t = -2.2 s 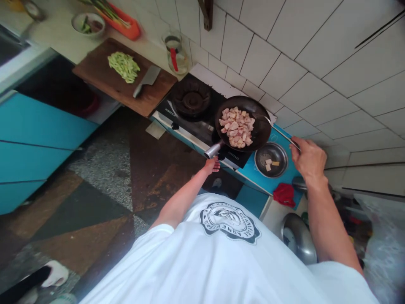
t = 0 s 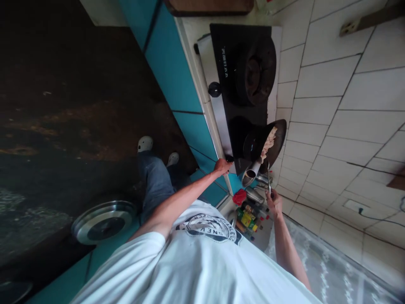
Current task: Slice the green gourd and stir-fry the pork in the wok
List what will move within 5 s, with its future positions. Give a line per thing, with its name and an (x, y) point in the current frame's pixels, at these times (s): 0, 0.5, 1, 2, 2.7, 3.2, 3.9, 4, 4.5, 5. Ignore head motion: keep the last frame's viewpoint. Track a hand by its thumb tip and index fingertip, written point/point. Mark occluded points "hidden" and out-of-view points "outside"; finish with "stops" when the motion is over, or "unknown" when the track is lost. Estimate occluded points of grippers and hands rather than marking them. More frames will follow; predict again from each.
slotted metal spatula: (269, 177) (268, 180) (273, 177) (278, 176) (281, 177) (291, 181) (291, 171) (286, 166) (287, 175) (300, 150)
heap of pork slices: (268, 144) (268, 144) (268, 144) (265, 146) (265, 146) (272, 149) (266, 143) (263, 141) (269, 146) (256, 140)
left hand: (234, 163)/(230, 167) (233, 163)/(230, 166) (230, 159)/(227, 163) (231, 162)/(228, 165) (263, 169)/(252, 168) (265, 173)/(253, 171) (258, 172)/(252, 170) stops
right hand: (267, 190)/(266, 192) (268, 191)/(267, 189) (274, 190)/(276, 186) (278, 190)/(278, 184) (282, 186)/(278, 181) (295, 191)/(293, 185) (297, 177)/(294, 178) (290, 171)/(287, 174) (290, 186)/(283, 183) (309, 156)/(309, 153)

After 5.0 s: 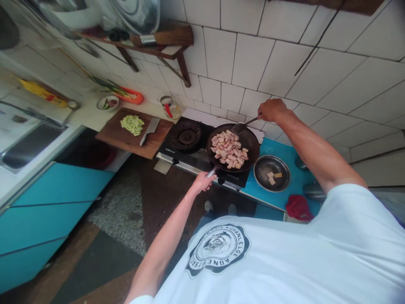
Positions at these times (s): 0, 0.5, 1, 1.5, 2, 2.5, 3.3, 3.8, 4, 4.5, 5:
slotted metal spatula: (246, 124) (244, 136) (250, 157) (246, 155) (238, 158) (244, 156) (253, 159) (246, 158) stops
right hand: (258, 118)/(260, 114) (246, 134)/(251, 132) (265, 162)/(268, 163) (252, 159)/(255, 157) (246, 168)/(246, 164) (254, 165)/(254, 160) (264, 166)/(262, 163) (258, 167)/(255, 171) (253, 165)/(253, 170) (260, 163)/(260, 165) (260, 167)/(259, 172)

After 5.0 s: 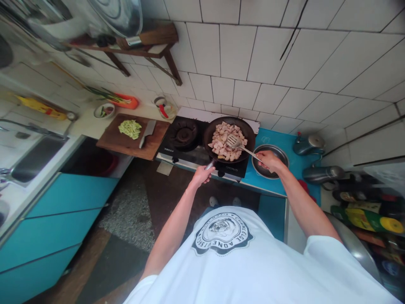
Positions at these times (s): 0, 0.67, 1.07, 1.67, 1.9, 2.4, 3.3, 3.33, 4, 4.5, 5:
slotted metal spatula: (242, 148) (243, 143) (241, 151) (249, 146) (250, 142) (244, 142) (247, 144) (248, 143) (242, 146) (238, 148) (241, 149)
right hand: (257, 155)/(256, 160) (249, 147)/(252, 148) (250, 156)/(251, 160) (260, 156)/(259, 158) (263, 152)/(263, 151) (258, 148)/(259, 151) (261, 153)/(259, 155) (262, 153)/(260, 154) unknown

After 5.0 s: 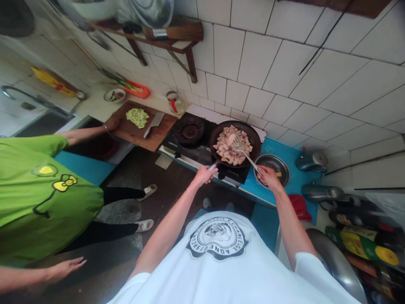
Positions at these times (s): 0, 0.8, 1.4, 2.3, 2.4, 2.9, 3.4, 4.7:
slotted metal spatula: (246, 155) (244, 153) (243, 152) (245, 153) (244, 153) (242, 145) (238, 142) (157, 132)
left hand: (218, 169)/(214, 171) (218, 170)/(214, 173) (218, 169)/(214, 171) (218, 168)/(214, 171) (218, 168)/(214, 171) (218, 168)/(214, 171) (218, 168)/(214, 172) (156, 168)/(158, 172)

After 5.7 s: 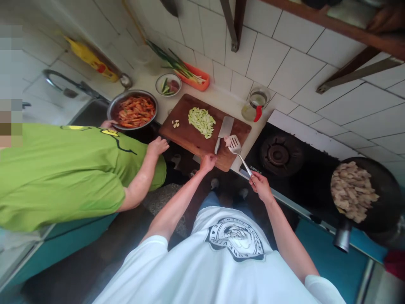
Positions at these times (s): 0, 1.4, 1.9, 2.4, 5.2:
slotted metal spatula: (241, 158) (238, 158) (236, 158) (245, 143) (244, 147)
steel cleaver: (225, 131) (225, 130) (222, 119) (206, 149) (221, 142)
left hand: (216, 159)/(217, 158) (221, 148)/(218, 143) (215, 132)/(213, 135) (197, 166)/(197, 165) (221, 154)/(222, 160)
right hand: (250, 175)/(248, 172) (242, 176)/(242, 174) (242, 171)/(242, 170) (252, 155)/(253, 156) (255, 161)/(254, 154)

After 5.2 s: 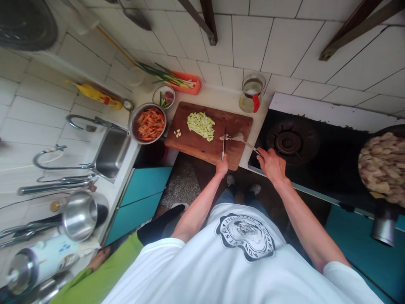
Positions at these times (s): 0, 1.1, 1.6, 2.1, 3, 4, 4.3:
slotted metal spatula: (246, 144) (237, 137) (236, 140) (244, 146) (236, 153) outside outside
heap of pork slices: (383, 167) (383, 167) (383, 167) (383, 167) hidden (396, 168) (400, 169)
steel cleaver: (224, 141) (226, 138) (226, 134) (218, 127) stops
left hand: (225, 154)/(228, 159) (227, 150)/(229, 153) (227, 146)/(229, 149) (217, 142)/(214, 142) (226, 139)/(228, 137) (403, 207)/(386, 204) outside/(395, 233)
right hand: (259, 156)/(258, 148) (247, 138)/(245, 137) (246, 142)/(244, 140) (254, 161)/(254, 161) (240, 161)/(242, 163) outside outside

